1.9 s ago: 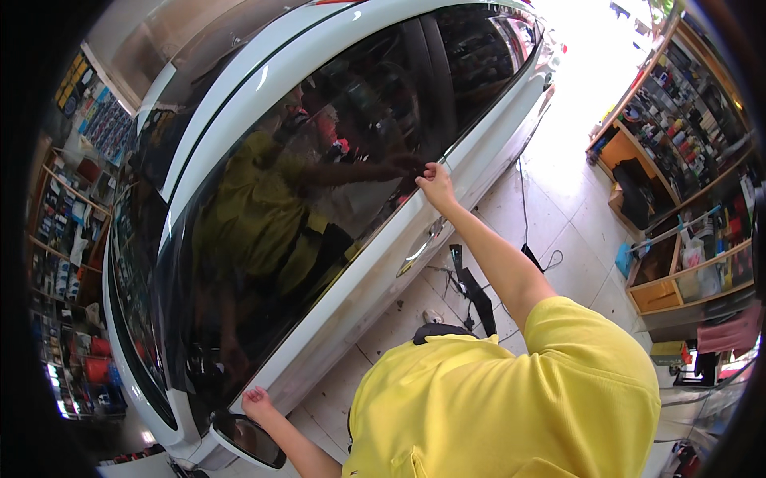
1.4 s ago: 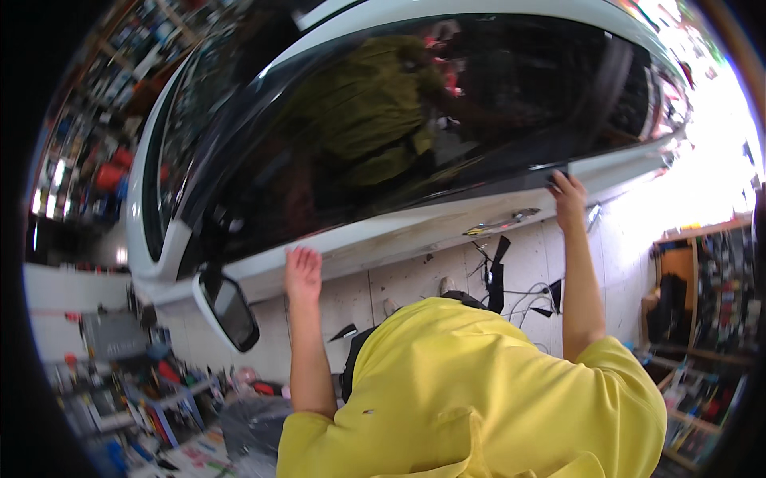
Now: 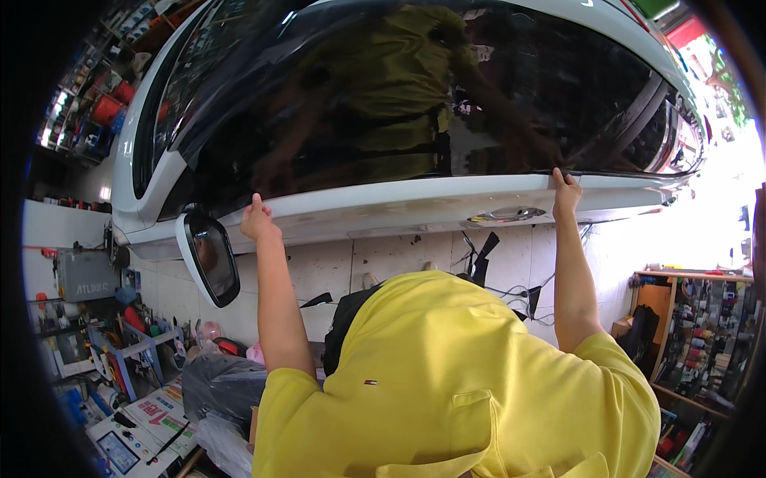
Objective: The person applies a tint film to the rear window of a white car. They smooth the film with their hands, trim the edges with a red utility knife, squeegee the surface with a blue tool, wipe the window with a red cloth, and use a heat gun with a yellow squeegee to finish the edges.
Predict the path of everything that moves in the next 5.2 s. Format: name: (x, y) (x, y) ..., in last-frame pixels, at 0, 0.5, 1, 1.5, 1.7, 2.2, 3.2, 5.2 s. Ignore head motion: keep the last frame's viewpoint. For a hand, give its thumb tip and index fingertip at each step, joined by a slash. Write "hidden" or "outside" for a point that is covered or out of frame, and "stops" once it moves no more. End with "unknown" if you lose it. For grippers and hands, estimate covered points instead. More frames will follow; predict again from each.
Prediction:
dark tint film sheet: (383, 102) (403, 102) (355, 102) (310, 121) (310, 115) (308, 110) (362, 103) (466, 76)
left hand: (257, 193)/(258, 203) (253, 192)/(255, 203) (248, 197)/(252, 200) (258, 184)/(227, 188) (261, 184)/(232, 188) (262, 184)/(231, 189) (295, 199)/(290, 184) (271, 213)/(273, 189)
right hand: (555, 168)/(557, 183) (551, 169)/(553, 182) (521, 169)/(530, 155) (375, 147)/(351, 124) (377, 144)/(355, 121) (380, 147)/(354, 125) (443, 195)/(437, 171) (534, 146)/(558, 129)

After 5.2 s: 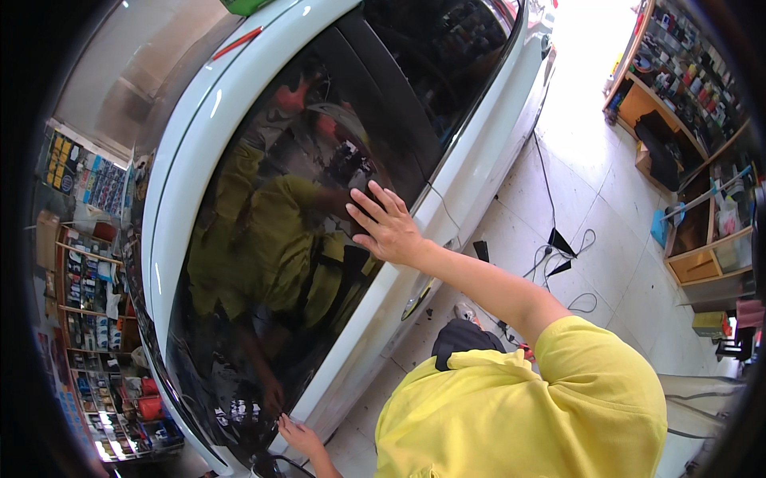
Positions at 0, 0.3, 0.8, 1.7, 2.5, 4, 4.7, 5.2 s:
dark tint film sheet: (275, 245) (272, 252) (275, 237) (236, 407) (238, 411) (241, 402) (242, 402) (234, 377)
left hand: (297, 426)/(282, 414) (297, 426)/(283, 414) (295, 426)/(280, 415) (273, 420)/(261, 429) (263, 409)/(250, 428) (261, 411)/(250, 430) (261, 411)/(250, 429) (276, 420)/(269, 428)
right hand: (357, 239)/(350, 206) (358, 238)/(355, 202) (326, 178)/(337, 137) (207, 420)/(196, 434) (226, 434)/(220, 439) (226, 437)/(220, 438) (226, 437)/(220, 437) (287, 422)/(273, 430)

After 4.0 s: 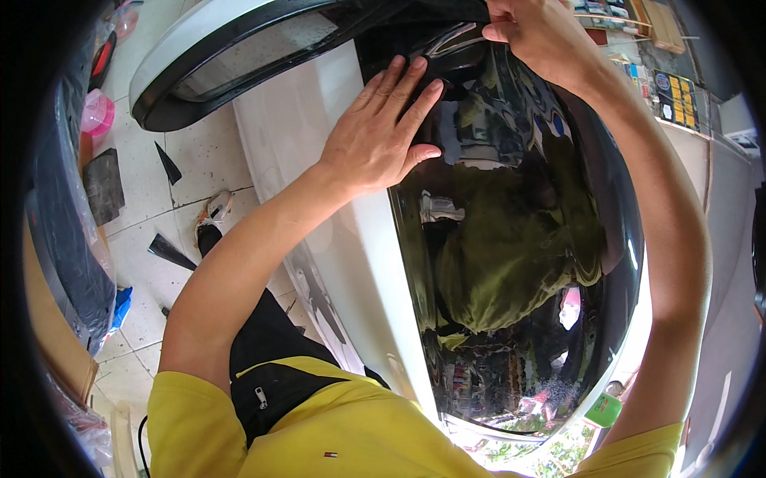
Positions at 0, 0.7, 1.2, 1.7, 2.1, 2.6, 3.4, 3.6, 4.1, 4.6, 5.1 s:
dark tint film sheet: (515, 227) (513, 228) (532, 259) (488, 275) (496, 297) (544, 380) (520, 278) (527, 262) (593, 224) (582, 241) (571, 188)
red utility knife: hidden hidden hidden hidden hidden hidden (640, 391) (684, 302) (732, 162) (755, 227) (592, 57)
left hand: (435, 150)/(437, 81) (437, 150)/(437, 81) (390, 141)/(398, 115) (347, 102)/(369, 94) (337, 87)/(360, 75) (490, 212)/(511, 205) (457, 68)/(490, 47) (450, 63)/(482, 33) (485, 158)/(524, 124) (476, 170)/(525, 133) (464, 72)/(492, 37)
right hand: (489, 30)/(502, 19) (489, 30)/(502, 21) (413, 245)/(430, 207) (406, 375)/(431, 367) (420, 398)/(438, 400) (543, 436)/(550, 438) (621, 388)/(623, 385) (656, 289)/(649, 281) (669, 164)/(682, 166) (673, 244)/(682, 229) (563, 135)/(567, 106)

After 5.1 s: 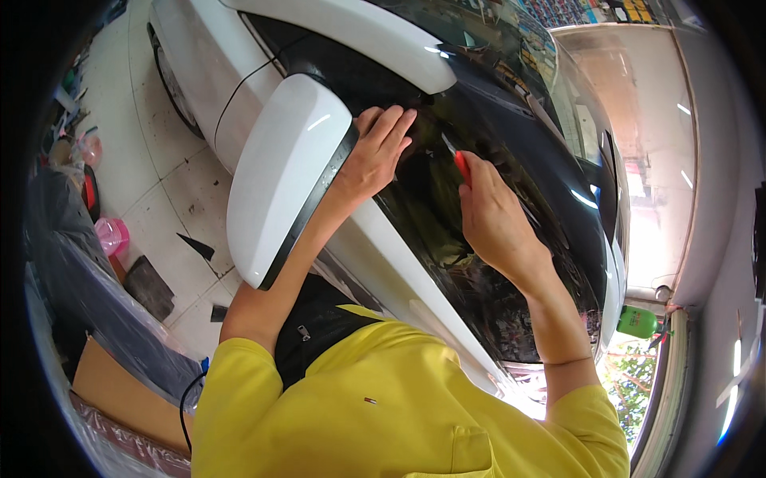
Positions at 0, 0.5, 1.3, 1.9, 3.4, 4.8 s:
dark tint film sheet: (497, 197) (510, 208) (521, 230) (496, 236) (500, 275) (483, 230)
red utility knife: (461, 163) (433, 128) (426, 132) (510, 211) (570, 323) (570, 363)
dark tint film offcut strip: hidden hidden hidden hidden (553, 233) (522, 198)
left hand: (404, 142)/(412, 113) (403, 140)/(408, 111) (392, 142)/(401, 116) (387, 137)/(396, 110) (568, 219)/(580, 219) (552, 181)/(559, 177)
right hand: (472, 183)/(470, 160) (448, 161)/(446, 125) (428, 159)/(445, 137) (509, 249)/(525, 215) (563, 338)/(575, 328) (564, 372)/(569, 369)

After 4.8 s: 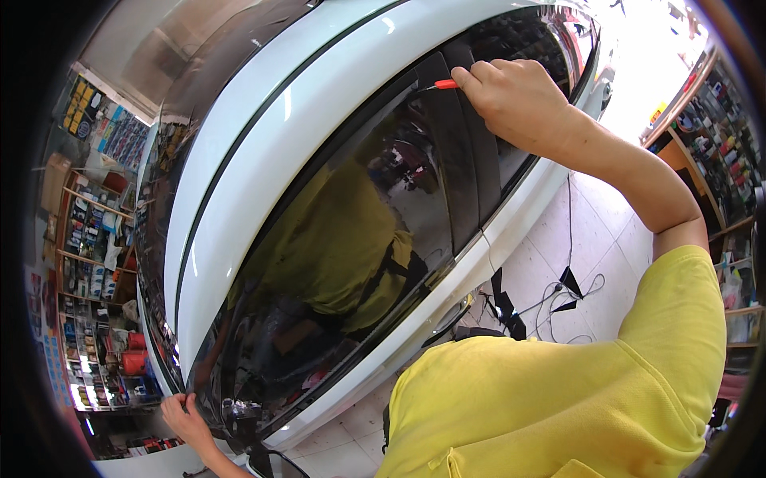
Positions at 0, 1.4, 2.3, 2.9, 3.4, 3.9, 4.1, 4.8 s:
red utility knife: (445, 85) (250, 448) (253, 437) (271, 450) (241, 458) outside outside (266, 469)
dark tint film offcut strip: (213, 358) (196, 429) (177, 451) outside outside hidden hidden hidden
left hand: (187, 396)/(182, 402) (173, 439)/(168, 435) (168, 468)/(167, 463) outside outside outside outside outside/(310, 474)
right hand: (479, 94)/(467, 80) (254, 456)/(257, 452) (248, 440)/(250, 435) (272, 449)/(273, 444) (244, 459)/(242, 454) outside outside/(249, 477) (262, 467)/(262, 461)

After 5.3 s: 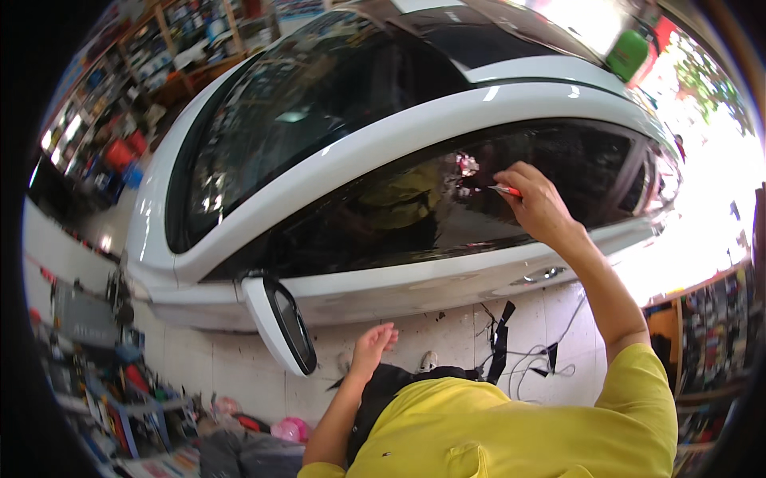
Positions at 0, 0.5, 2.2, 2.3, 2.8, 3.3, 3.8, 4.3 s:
dark tint film sheet: (437, 209) (437, 209) (466, 189) (458, 196) (428, 225) (416, 230) (402, 232) (387, 239)
red utility knife: (510, 191) (458, 172) (575, 200) (560, 200) (467, 223) (309, 217) (344, 207) (363, 219)
left hand: (385, 333)/(390, 327) (383, 289)/(391, 285) (431, 263)/(431, 263) (431, 262)/(431, 262) (410, 260)/(406, 260) (377, 279)/(367, 277) (371, 288)/(356, 289) (344, 248)/(322, 242)
right hand: (500, 193)/(497, 182) (458, 157)/(445, 142) (558, 189)/(552, 185) (537, 188)/(531, 187) (438, 218)/(424, 226) (315, 224)/(302, 213) (353, 216)/(333, 208) (372, 229)/(341, 220)

